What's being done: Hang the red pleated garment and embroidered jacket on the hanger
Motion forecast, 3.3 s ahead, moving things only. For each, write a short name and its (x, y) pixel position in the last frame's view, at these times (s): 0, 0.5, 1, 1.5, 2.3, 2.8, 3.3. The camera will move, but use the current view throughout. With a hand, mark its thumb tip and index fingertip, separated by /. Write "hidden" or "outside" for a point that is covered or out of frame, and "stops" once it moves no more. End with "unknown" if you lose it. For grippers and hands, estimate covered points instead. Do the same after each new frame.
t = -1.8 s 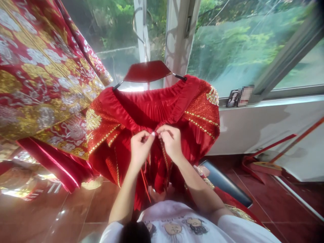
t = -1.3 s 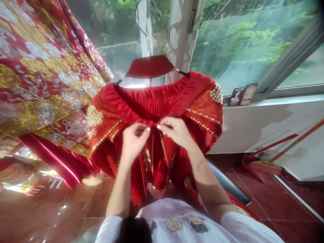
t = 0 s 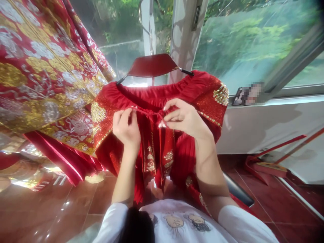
left hand: (133, 110)/(135, 110) (157, 120)/(157, 121) (154, 121)/(155, 120) (147, 116)/(148, 117) (149, 113)/(142, 114) (143, 111)/(143, 108) (114, 91)/(111, 88)
right hand: (163, 124)/(164, 110) (159, 116)/(153, 105) (160, 117)/(158, 98) (167, 112)/(171, 95) (168, 108)/(169, 95) (173, 110)/(171, 101) (208, 81)/(204, 85)

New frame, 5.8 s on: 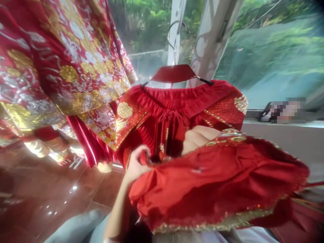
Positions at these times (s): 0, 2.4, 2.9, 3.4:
red jacket with gold embroidery: (218, 182) (122, 91) (131, 83) (116, 92)
left hand: (149, 160)/(142, 155) (124, 97)/(124, 95) (135, 91)/(133, 91) (113, 99)/(110, 89)

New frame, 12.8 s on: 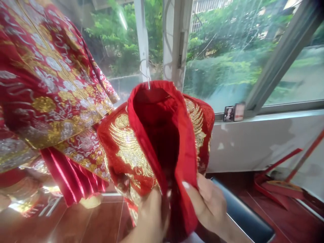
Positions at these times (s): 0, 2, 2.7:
red jacket with gold embroidery: (157, 152) (158, 139) (157, 139)
left hand: (162, 193)/(166, 196) (130, 87)/(130, 100) (135, 127)/(117, 115)
right hand: (179, 177)/(177, 188) (170, 90)/(177, 97) (185, 115)/(195, 101)

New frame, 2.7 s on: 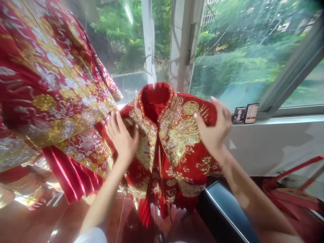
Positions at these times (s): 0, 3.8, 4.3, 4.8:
red jacket with gold embroidery: (161, 143) (162, 134) stops
left hand: (137, 128)/(119, 115) (162, 203)/(159, 201) (165, 201)/(159, 194) (161, 200)/(156, 195)
right hand: (194, 118)/(206, 102) (166, 201)/(172, 195) (168, 201)/(172, 200) (162, 201)/(166, 210)

